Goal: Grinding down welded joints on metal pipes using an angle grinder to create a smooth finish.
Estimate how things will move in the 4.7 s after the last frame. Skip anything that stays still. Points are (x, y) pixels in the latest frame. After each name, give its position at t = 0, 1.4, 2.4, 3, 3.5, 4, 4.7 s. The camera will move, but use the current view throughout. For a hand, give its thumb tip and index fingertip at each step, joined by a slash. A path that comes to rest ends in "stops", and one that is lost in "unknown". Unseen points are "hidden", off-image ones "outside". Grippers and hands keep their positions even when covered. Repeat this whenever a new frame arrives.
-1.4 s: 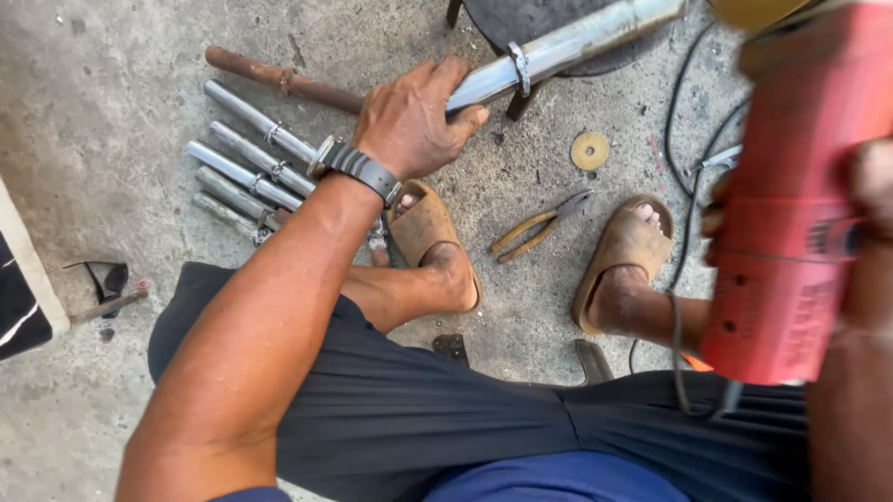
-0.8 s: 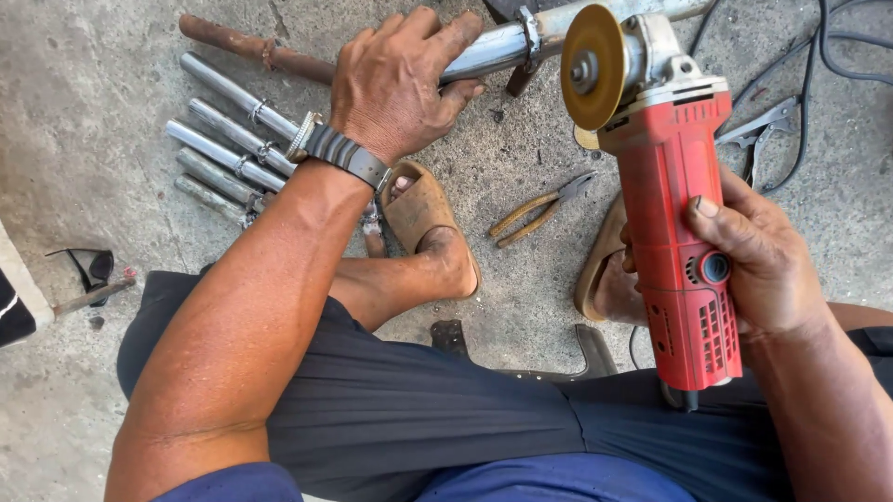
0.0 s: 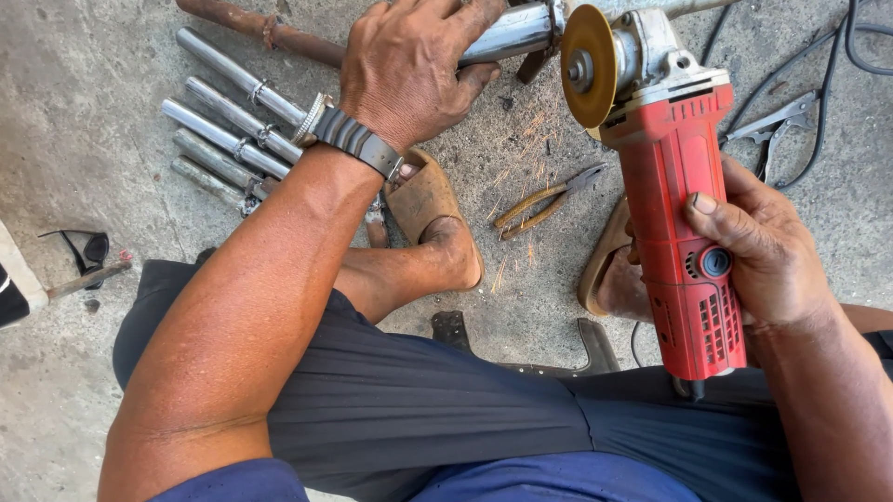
red angle grinder: (675, 188) (676, 188) (696, 174) (655, 193) (832, 113) (797, 76) (747, 23)
long silver welded pipe: (561, 22) (567, 24) (580, 10) (584, 9) (565, 5) (558, 36) (549, 30)
left hand: (495, 66)/outside (496, 70)/(512, 1) (500, 70)/(494, 8) (495, 78)/(489, 23) (491, 94)/(471, 57) (526, 150)/(493, 113) (521, 142)/(491, 102)
right hand: (696, 205)/(671, 154) (700, 204)/(673, 161) (713, 209)/(700, 145) (670, 209)/(657, 154) (775, 185)/(819, 118) unknown

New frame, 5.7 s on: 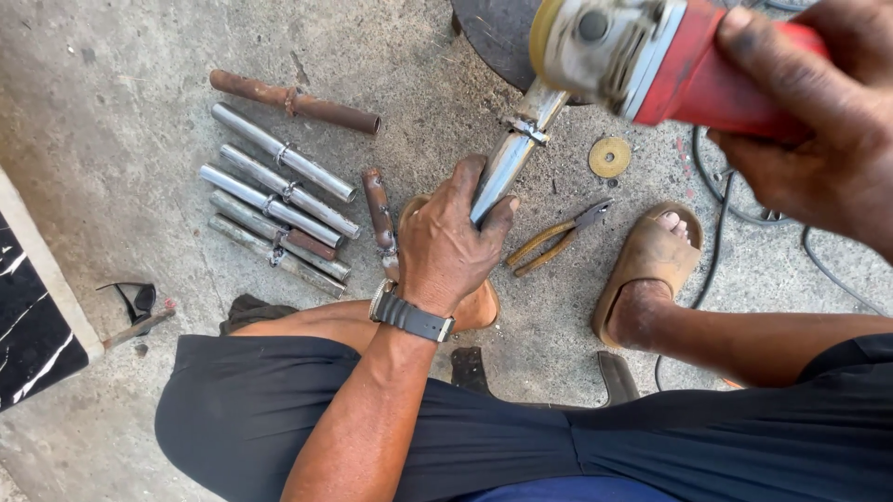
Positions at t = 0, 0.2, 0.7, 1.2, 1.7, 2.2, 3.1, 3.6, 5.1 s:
red angle grinder: (712, 72) (686, 95) (674, 108) (707, 65) (674, 104) (672, 101) (680, 98) (707, 68) (667, 102)
long silver welded pipe: (541, 105) (533, 116) (524, 120) (538, 100) (523, 119) (526, 121) (526, 118) (541, 103) (517, 119)
right hand: (711, 114)/(736, 19) (706, 118)/(708, 49) (697, 125)/(698, 62) (711, 94)/(735, 13) (702, 122)/(700, 55) (702, 123)/(696, 57) (703, 121)/(704, 57) (716, 103)/(731, 28) (703, 122)/(694, 59)

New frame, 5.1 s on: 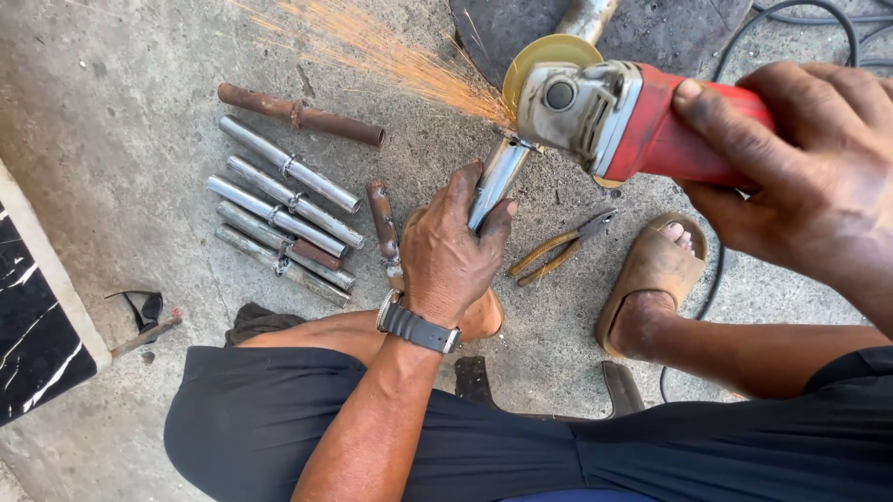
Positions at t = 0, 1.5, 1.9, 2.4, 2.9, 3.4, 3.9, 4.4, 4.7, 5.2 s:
red angle grinder: (667, 125) (694, 90) (708, 75) (672, 117) (690, 94) (668, 123) (704, 79) (709, 81) (723, 75) (664, 126)
long silver welded pipe: (519, 139) (534, 113) (544, 108) (534, 130) (540, 118) (527, 139) (539, 106) (550, 112) (547, 112) (521, 142)
right hand: (702, 145)/(693, 86) (721, 131)/(713, 62) (725, 105)/(726, 43) (714, 128)/(701, 71) (708, 125)/(708, 66) (704, 139)/(695, 86) (720, 117)/(725, 43) (727, 112)/(732, 42) (731, 110)/(741, 37) (701, 143)/(693, 82)

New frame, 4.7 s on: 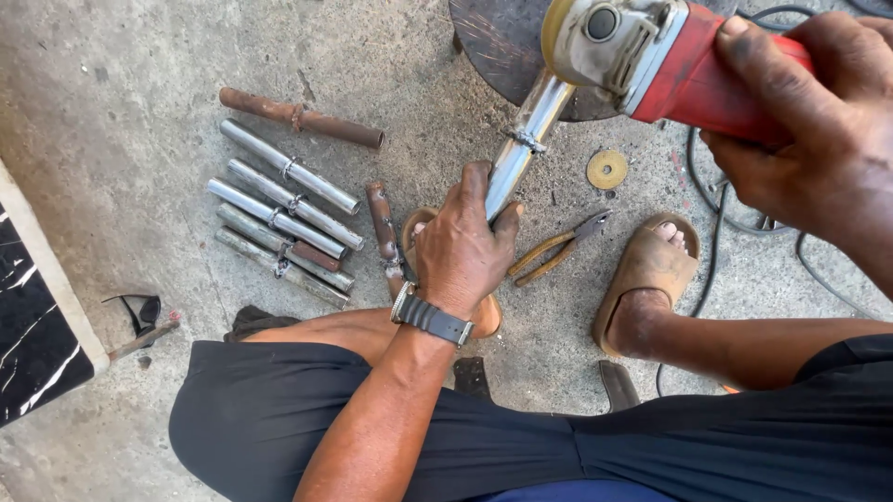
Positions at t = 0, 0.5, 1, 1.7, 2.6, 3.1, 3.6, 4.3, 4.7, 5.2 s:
red angle grinder: (709, 72) (654, 122) (696, 75) (663, 89) (672, 92) (661, 96) (684, 62) (675, 73) (707, 30) (710, 37)
long silver welded pipe: (541, 112) (517, 140) (529, 100) (517, 113) (528, 118) (524, 119) (527, 98) (520, 97) (529, 91) (544, 97)
left hand: (516, 204)/(486, 170) (514, 201)/(483, 168) (507, 195)/(476, 152) (502, 191)/(476, 154) (509, 199)/(486, 164) (510, 197)/(483, 166) (508, 192)/(478, 165) (511, 191)/(478, 164) (501, 189)/(487, 163) (512, 199)/(488, 158)
right hand: (717, 106)/(724, 36) (690, 138)/(680, 79) (711, 113)/(713, 39) (691, 117)/(679, 60) (699, 115)/(693, 48) (687, 118)/(683, 58) (699, 89)/(697, 32) (694, 113)/(692, 39) (716, 77)/outside (723, 84)/outside

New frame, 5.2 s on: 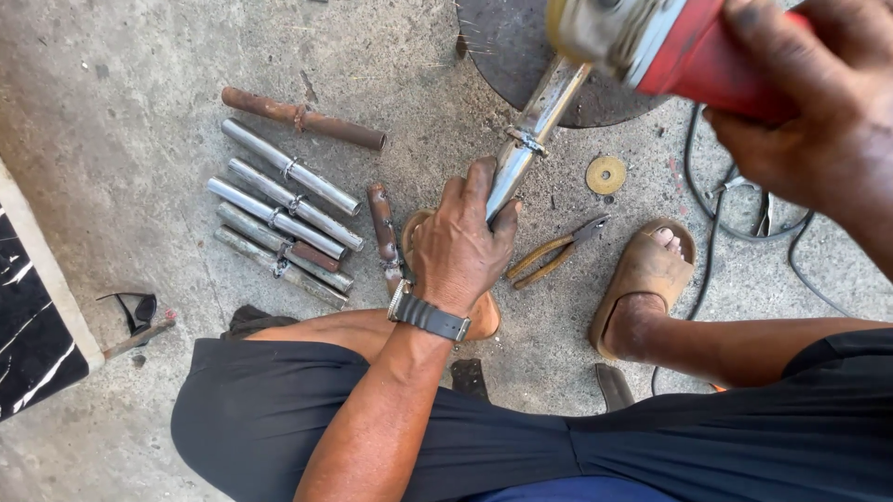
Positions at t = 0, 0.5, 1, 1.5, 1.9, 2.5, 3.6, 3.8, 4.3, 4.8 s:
red angle grinder: (709, 53) (696, 74) (655, 124) (662, 121) (662, 131) (698, 81) (690, 90) (656, 121) (730, 57) (708, 60)
long silver welded pipe: (547, 106) (542, 108) (526, 141) (536, 138) (531, 141) (544, 108) (531, 110) (519, 131) (541, 99) (533, 98)
right hand: (720, 98)/(735, 14) (700, 109)/(712, 39) (679, 141)/(677, 87) (690, 138)/(688, 81) (689, 142)/(691, 85) (699, 112)/(712, 47) (686, 123)/(704, 58) (681, 137)/(682, 79) (728, 112)/(770, 9) (708, 113)/(728, 21)

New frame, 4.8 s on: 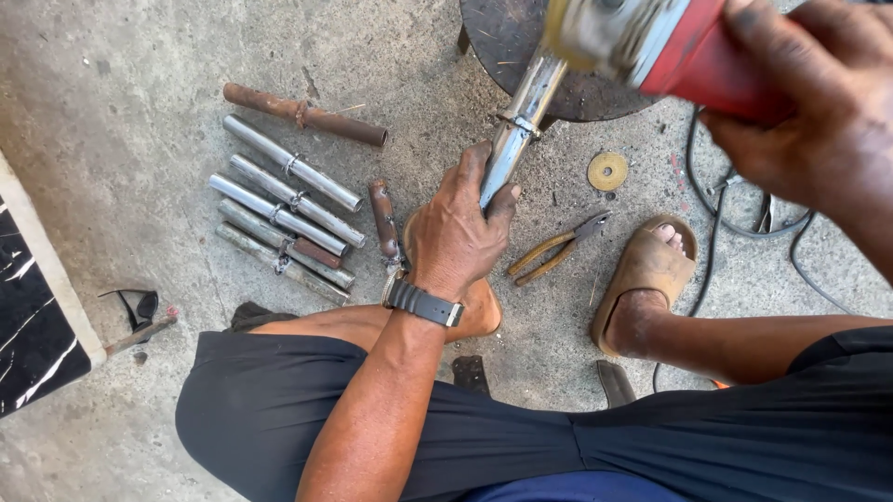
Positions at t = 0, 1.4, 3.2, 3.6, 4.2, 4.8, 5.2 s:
red angle grinder: (712, 53) (664, 94) hidden hidden (659, 82) (826, 9) (834, 221)
long silver welded pipe: (536, 92) (519, 112) (534, 84) (534, 83) (518, 102) (544, 78) (526, 83)
left hand: (514, 184)/(487, 147) (508, 180)/(486, 152) (505, 183)/(482, 140) (507, 184)/(483, 137) (502, 183)/(477, 137) (488, 178)/(465, 131) (466, 163)/(458, 115)
right hand: (712, 106)/(732, 12) (682, 121)/(687, 45) unknown

